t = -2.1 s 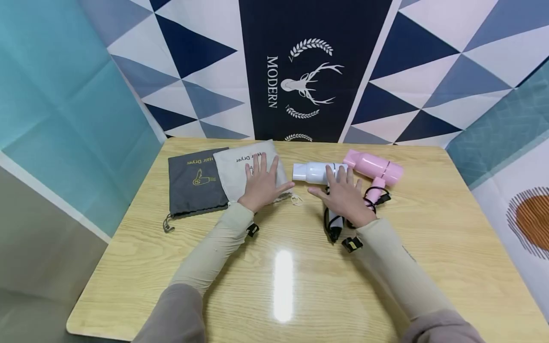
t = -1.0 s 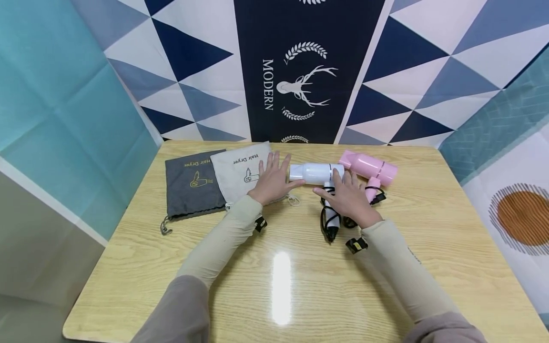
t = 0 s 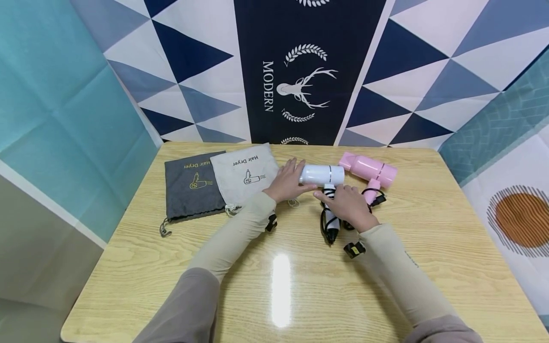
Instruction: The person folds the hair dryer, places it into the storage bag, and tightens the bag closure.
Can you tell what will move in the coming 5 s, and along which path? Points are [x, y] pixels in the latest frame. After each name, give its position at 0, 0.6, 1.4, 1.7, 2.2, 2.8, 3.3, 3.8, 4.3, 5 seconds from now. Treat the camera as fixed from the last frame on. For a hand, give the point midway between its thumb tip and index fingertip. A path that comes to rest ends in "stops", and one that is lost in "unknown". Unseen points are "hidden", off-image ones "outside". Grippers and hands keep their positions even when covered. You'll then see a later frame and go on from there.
white hair dryer with black cord: [323, 181] [323, 181] [324, 181] [324, 181] [324, 182] [322, 179] [313, 178] [307, 177] [303, 176] [298, 175]
left hand: [319, 173] [326, 174] [324, 175] [324, 175] [324, 176] [320, 174] [311, 172] [303, 173] [298, 173] [292, 174]
right hand: [337, 187] [337, 202] [336, 200] [337, 200] [337, 200] [336, 193] [333, 191] [328, 190] [326, 191] [322, 197]

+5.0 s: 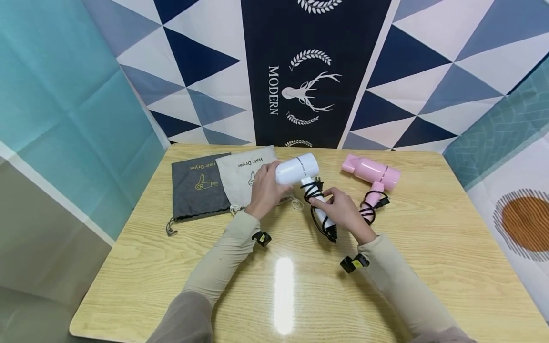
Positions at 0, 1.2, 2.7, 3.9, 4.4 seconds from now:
white hair dryer with black cord: [302, 176] [304, 173] [303, 178] [287, 194] [283, 200]
right hand: [326, 198] [321, 201] [327, 206] [327, 214] [325, 217]

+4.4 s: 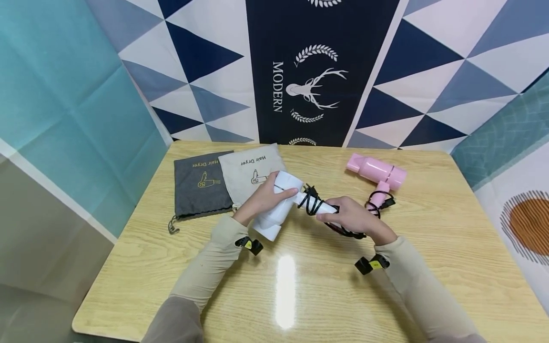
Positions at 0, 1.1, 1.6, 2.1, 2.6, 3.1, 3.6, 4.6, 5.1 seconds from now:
left hand: [298, 180] [291, 177] [291, 176] [291, 176] [289, 176] [287, 174] [289, 173] [295, 178] [295, 179]
right hand: [329, 218] [323, 215] [325, 214] [322, 213] [318, 211] [316, 208] [318, 207] [322, 206] [322, 208]

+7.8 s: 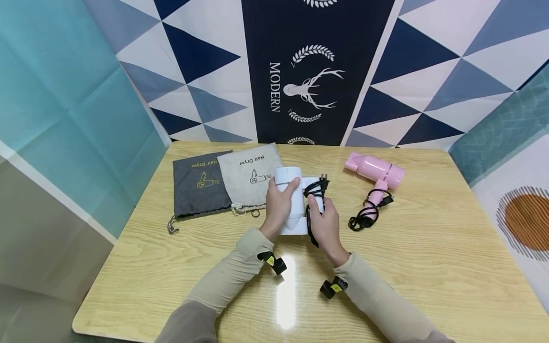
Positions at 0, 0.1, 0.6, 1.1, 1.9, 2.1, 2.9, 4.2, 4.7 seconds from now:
left hand: [299, 176] [298, 175] [299, 176] [300, 178] [301, 179] [301, 180] [300, 180] [285, 176] [282, 185]
right hand: [322, 199] [322, 199] [323, 198] [323, 201] [323, 202] [322, 200] [326, 196] [332, 194] [332, 194]

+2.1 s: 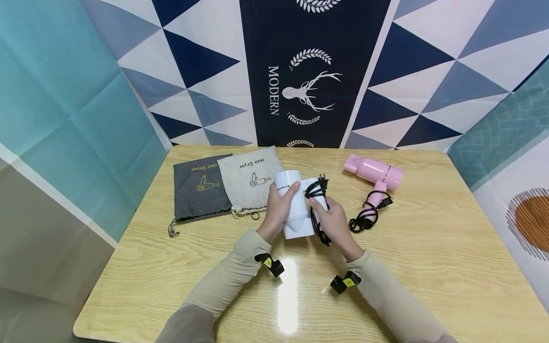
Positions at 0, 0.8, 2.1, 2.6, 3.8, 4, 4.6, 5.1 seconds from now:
left hand: [300, 181] [299, 181] [284, 178] [281, 187] [273, 205] [273, 203] [275, 195] [279, 187]
right hand: [322, 201] [325, 198] [331, 195] stops

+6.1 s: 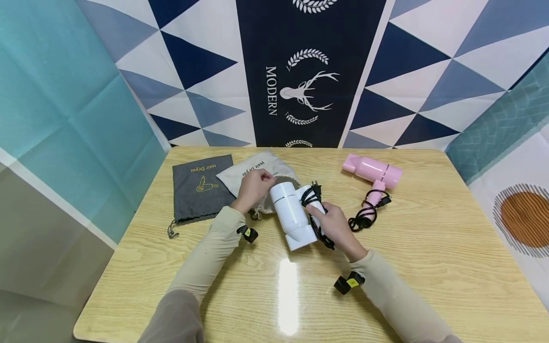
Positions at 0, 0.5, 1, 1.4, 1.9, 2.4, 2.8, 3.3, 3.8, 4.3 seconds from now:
light grey drawstring bag: [258, 179] [260, 180] [261, 183] [262, 182] [263, 184] [266, 183] [269, 184] stops
left hand: [283, 179] [287, 178] [294, 184] [301, 182] [307, 177] [308, 179] [298, 185] [302, 194] [297, 199] [293, 195]
right hand: [319, 210] [317, 212] [316, 213] [314, 212] [314, 211] [305, 211] [311, 208] [313, 206] [316, 209] [315, 212]

